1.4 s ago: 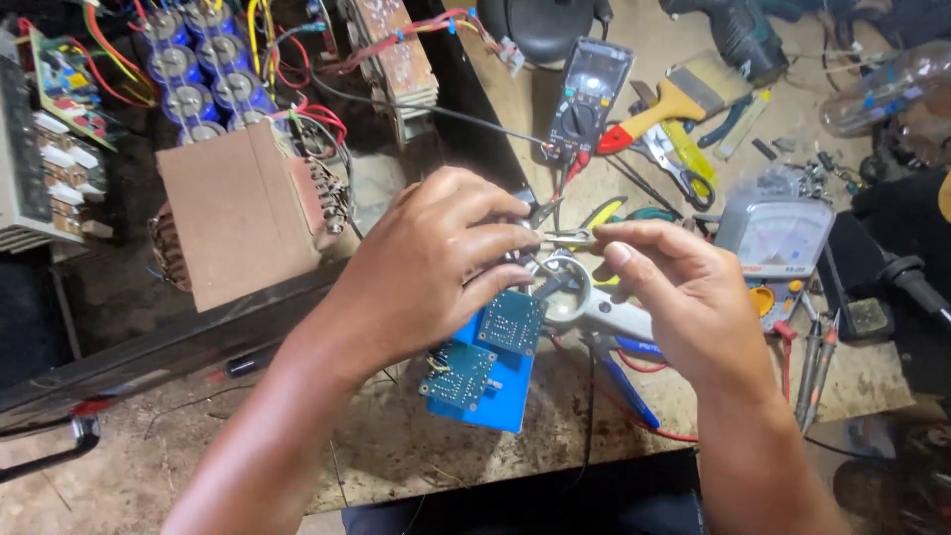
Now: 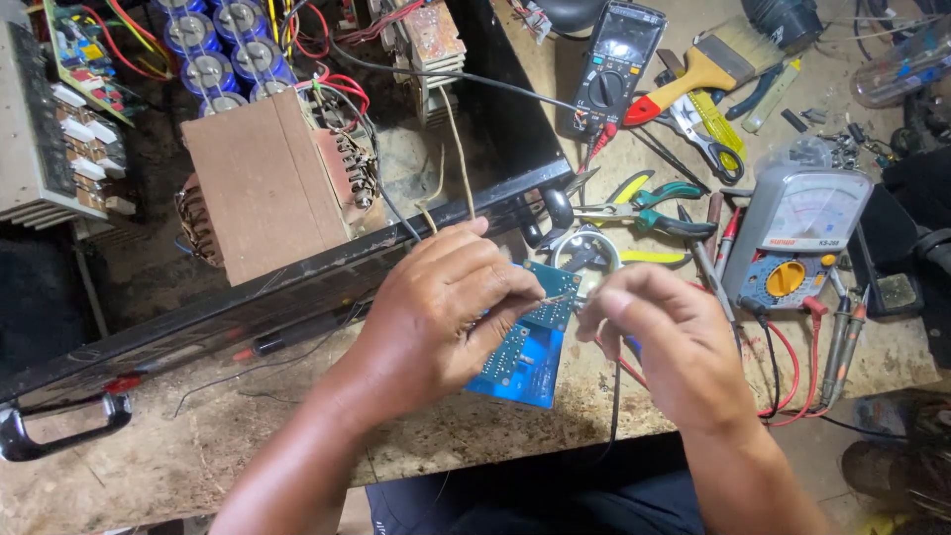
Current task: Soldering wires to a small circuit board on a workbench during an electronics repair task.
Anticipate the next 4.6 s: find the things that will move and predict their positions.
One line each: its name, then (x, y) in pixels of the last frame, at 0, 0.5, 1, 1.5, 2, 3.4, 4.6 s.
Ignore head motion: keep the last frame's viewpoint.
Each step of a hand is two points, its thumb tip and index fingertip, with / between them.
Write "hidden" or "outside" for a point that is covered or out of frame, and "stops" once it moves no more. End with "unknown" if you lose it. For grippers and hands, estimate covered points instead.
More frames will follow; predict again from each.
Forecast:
small square green circuit board: (551, 296) (551, 296) (551, 296) (551, 296) (551, 296) (539, 283) (493, 271)
small green circuit board with soldered wires: (502, 354) (502, 354) (502, 354) (502, 354) (502, 354) (501, 352) (439, 331)
blue rectangular block: (528, 364) (528, 364) (528, 364) (528, 364) (528, 364) (524, 335) (501, 293)
beige insulated wire: (467, 186) (467, 188) (470, 190) (470, 190) (441, 161) (464, 234) (464, 234)
left hand: (533, 300)/(533, 296) (527, 307)/(543, 298) (522, 302)/(542, 299) (518, 300)/(542, 300) (498, 263)/(518, 256) (474, 354)/(495, 329) (514, 341)/(512, 345)
right hand: (611, 298)/(597, 308) (566, 323)/(561, 301) (628, 281)/(612, 282) (599, 286)/(585, 303) (596, 337)/(614, 289) (569, 335)/(565, 259) (548, 286)/(546, 252)

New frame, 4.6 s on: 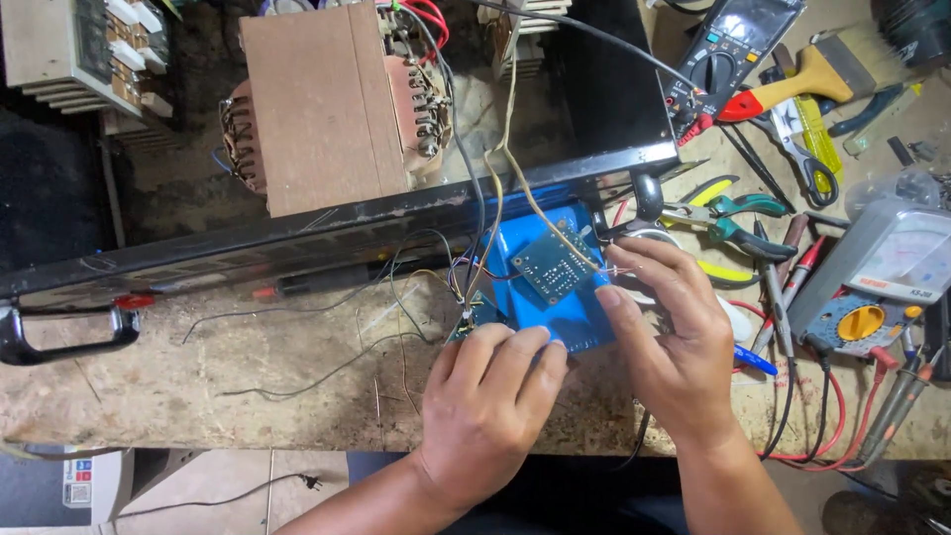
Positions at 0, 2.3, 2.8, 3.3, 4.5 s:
small square green circuit board: (554, 265) (545, 288) stops
soldering iron with dark grey handle: hidden outside (950, 368) (720, 393) (670, 397)
thin solder wire: hidden (393, 361) (515, 351) (495, 314) (481, 315)
left hand: (560, 347)/(558, 350) (398, 403)/(398, 391) (485, 372)/(481, 360) (482, 317)/(477, 306) (469, 329)/(455, 316)
right hand: (607, 292)/(612, 254) outside outside (768, 460)/(792, 421) (710, 469)/(729, 424)

